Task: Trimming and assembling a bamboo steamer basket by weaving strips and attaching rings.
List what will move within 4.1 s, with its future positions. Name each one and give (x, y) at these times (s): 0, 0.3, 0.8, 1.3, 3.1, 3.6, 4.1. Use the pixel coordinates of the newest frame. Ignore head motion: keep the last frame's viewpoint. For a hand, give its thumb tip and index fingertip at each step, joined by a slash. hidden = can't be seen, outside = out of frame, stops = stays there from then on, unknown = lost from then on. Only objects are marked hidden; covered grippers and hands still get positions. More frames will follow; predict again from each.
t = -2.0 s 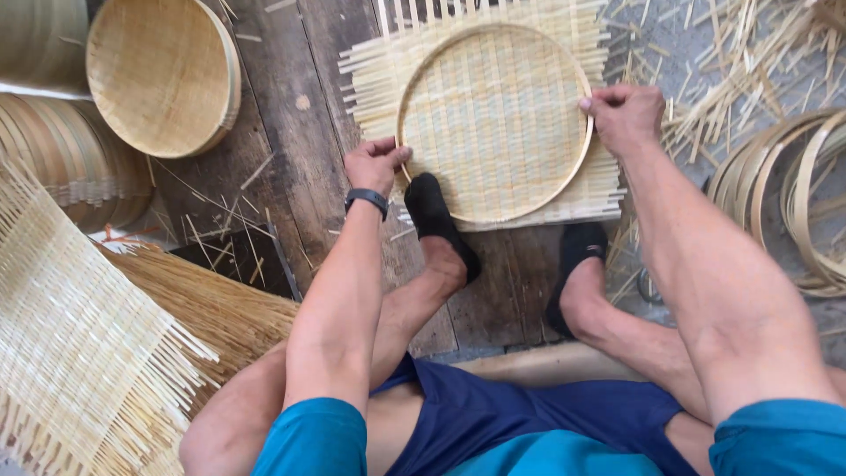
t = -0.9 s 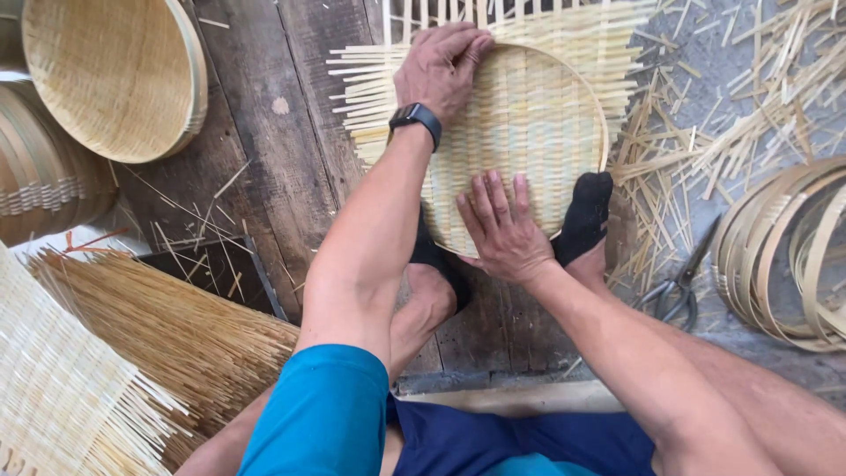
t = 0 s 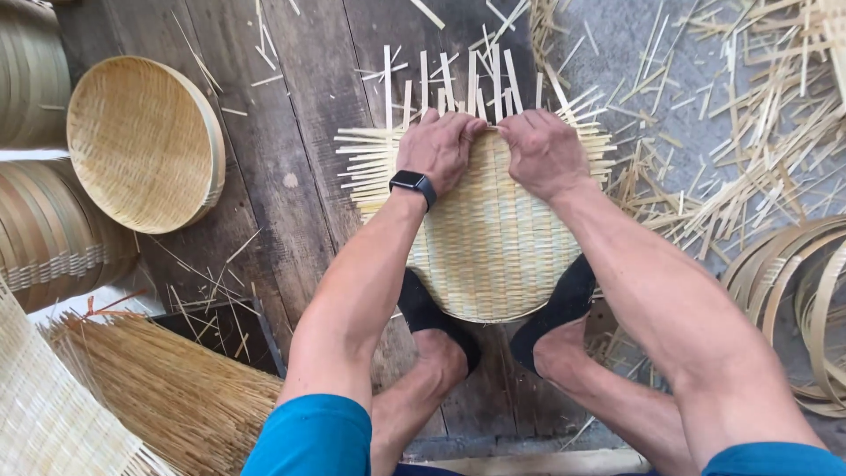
thin bamboo ring: (492, 222) (486, 227) (484, 227) (490, 235) (474, 217) (550, 226) (540, 249)
woven bamboo mat: (486, 212) (484, 218) (481, 220) (485, 229) (478, 210) (546, 231) (538, 257)
round wooden mold with two handles: hidden hidden hidden hidden (477, 216) (550, 226) (540, 249)
left hand: (478, 124)/(470, 130) (472, 115)/(458, 134) (465, 118)/(455, 136) (385, 156)/(387, 171) unknown
right hand: (501, 130)/(504, 127) (505, 132)/(508, 134) (534, 130)/(533, 155) (415, 145)/(441, 147) outside unknown

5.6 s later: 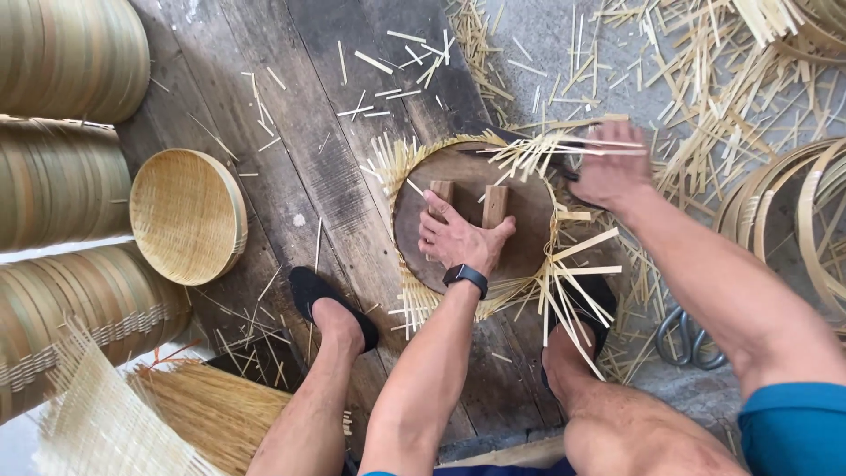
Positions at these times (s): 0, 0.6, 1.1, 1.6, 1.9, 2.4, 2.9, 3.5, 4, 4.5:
thin bamboo ring: (473, 219) (474, 224) (470, 230) (467, 232) (464, 238) (460, 241) (455, 242) (457, 236) stops
woven bamboo mat: (473, 222) (471, 227) (467, 232) (463, 233) (460, 238) (456, 241) (450, 240) (450, 232) (453, 230) (454, 225)
round wooden mold with two handles: (473, 219) (474, 224) (470, 230) (467, 232) (464, 238) (460, 241) (455, 242) (457, 236) stops
large black scissors: (555, 152) (531, 153) (524, 156) (519, 161) (552, 168) (546, 170) (539, 170) (532, 163) (531, 163) (539, 163)
left hand: (509, 218)/(422, 188) (501, 245)/(438, 177) (486, 269)/(459, 180) (508, 246)/(421, 201) (499, 270)/(435, 197) (478, 291)/(456, 200) (513, 261)/(440, 207) (496, 280)/(456, 207) (479, 288)/(469, 214) (464, 280)/(475, 225)
right hand: (574, 168)/(608, 154) (570, 170)/(591, 152) (554, 166)/(583, 151) (553, 171)/(582, 150) (576, 170)/(609, 164) (570, 172)/(602, 172) (564, 169)/(587, 157) (550, 173)/(585, 161) (558, 177)/(583, 156) (557, 176)/(590, 154)

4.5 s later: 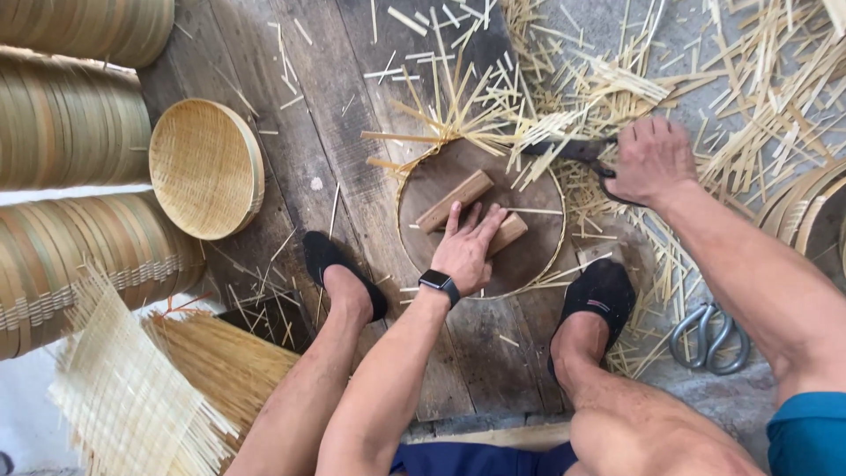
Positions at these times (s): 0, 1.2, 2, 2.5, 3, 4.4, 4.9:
large black scissors: (576, 152) (537, 151) (559, 157) (551, 156) (540, 152) (673, 97) (797, 247)
left hand: (485, 265)/(503, 210) (481, 266)/(506, 246) (524, 229)/(449, 199) (523, 247)/(458, 195) (519, 259)/(466, 195) (517, 272)/(474, 200) (516, 271)/(472, 198)
right hand: (595, 167)/(633, 147) (573, 166)/(611, 135) (609, 163)/(629, 165) (590, 170)/(613, 152) (568, 173)/(596, 144) (650, 135)/(694, 144) (827, 263)/outside

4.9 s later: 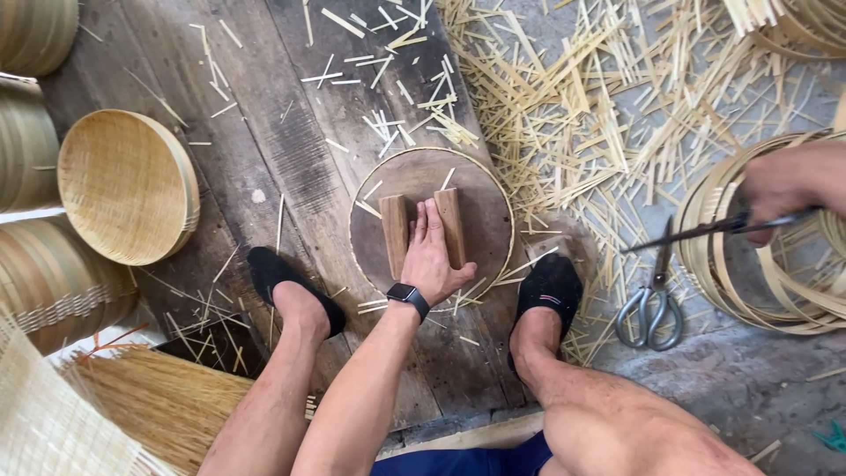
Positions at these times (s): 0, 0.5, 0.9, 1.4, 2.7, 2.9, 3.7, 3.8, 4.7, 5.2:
thin bamboo ring: (431, 227) (432, 217) (437, 220) (438, 227) (447, 217) (445, 222) (438, 200) (436, 188) (441, 190) (420, 160)
round wooden mold with two handles: (431, 227) (432, 217) (437, 220) (440, 227) (447, 217) (445, 222) (438, 200) (436, 188) (442, 190) (428, 163)
large black scissors: (720, 227) outside (601, 116) (596, 122) stops
left hand: (475, 269)/(426, 200) (472, 262)/(425, 195) (440, 150)/(430, 128) (472, 155)/(461, 150) (363, 231)/(366, 241) (376, 261)/(385, 264) (437, 275)/(433, 273) (430, 274)/(427, 272) (363, 241)/(361, 239) (377, 207)/(358, 187)
right hand: (745, 240)/(769, 220) (711, 12)/(742, 6) (599, 164)/(622, 146) (508, 206)/(514, 204) (513, 236)/(527, 235) (515, 235)/(519, 233) (505, 231)/(505, 230) (506, 231)/(506, 231) (492, 219)/(507, 224) (430, 196)/(453, 169)

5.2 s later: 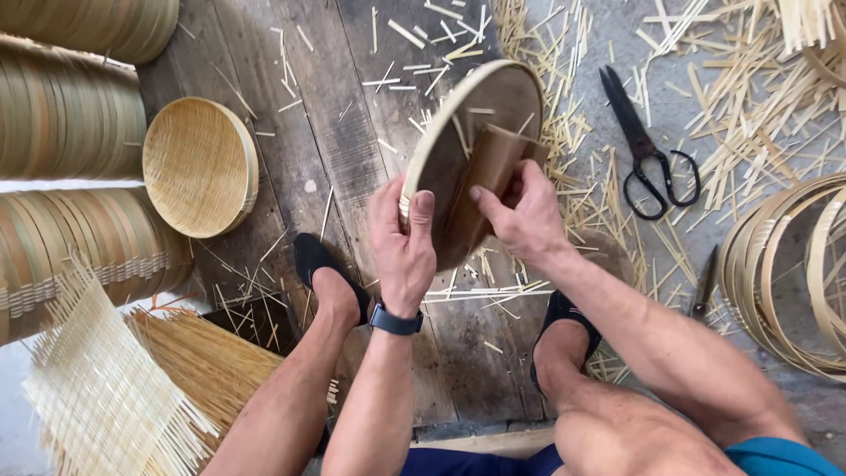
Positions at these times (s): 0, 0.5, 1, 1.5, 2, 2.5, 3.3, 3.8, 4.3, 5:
thin bamboo ring: (472, 161) (501, 140) (446, 151) (405, 179) (471, 178) (479, 177) (197, 180) (204, 180) (207, 179) (210, 171)
woven bamboo mat: hidden hidden (446, 151) (407, 178) (473, 177) (482, 176) (202, 179) (209, 180) (211, 179) (214, 172)
round wooden mold with two handles: (478, 165) (504, 156) (570, 243) (522, 193) (480, 199) stops
woven bamboo mat: (112, 377) (112, 377) (112, 377) (112, 377) (112, 377) (112, 377) (112, 377) (112, 377) (112, 377) (46, 430)
left hand: (428, 199)/(410, 180) (450, 172)/(438, 150) (367, 156)/(373, 151) (283, 195)/(319, 199) (376, 237)/(395, 224) (425, 277)/(450, 247) (245, 216)/(241, 196) (252, 213)/(249, 196) (256, 213)/(245, 198) (215, 264)/(197, 215)
right hand: (476, 196)/(500, 175) (482, 198)/(484, 169) (599, 271)/(575, 238) (527, 250)/(511, 232) (532, 287)/(525, 265) (542, 288)/(534, 277) stops

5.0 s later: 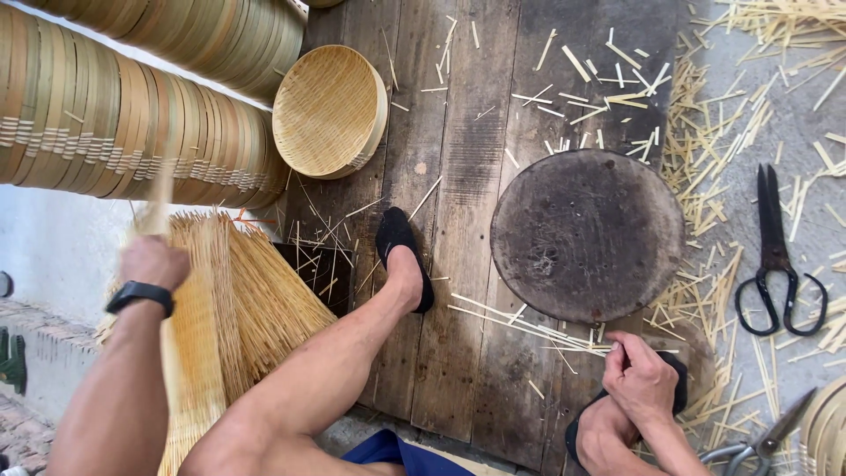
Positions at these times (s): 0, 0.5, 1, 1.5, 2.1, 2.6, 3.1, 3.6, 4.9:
woven bamboo mat: (161, 284) (559, 171) (596, 239) (586, 235) (575, 226) (579, 222) (572, 220) (602, 230) (602, 230)
thin bamboo ring: hidden hidden hidden hidden outside outside hidden hidden (731, 248)
left hand: (354, 200)/(360, 150) (486, 286)/(529, 250) (529, 253)/(501, 211) (501, 231)/(475, 209) (508, 229)/(476, 195) (503, 229)/(449, 178) (501, 221)/(449, 176) (560, 209)/(506, 142) (685, 364)/(659, 353)
right hand: (617, 345)/(611, 334) (710, 313)/(695, 295) (686, 276)/(686, 264) (682, 276)/(690, 265) outside outside unknown

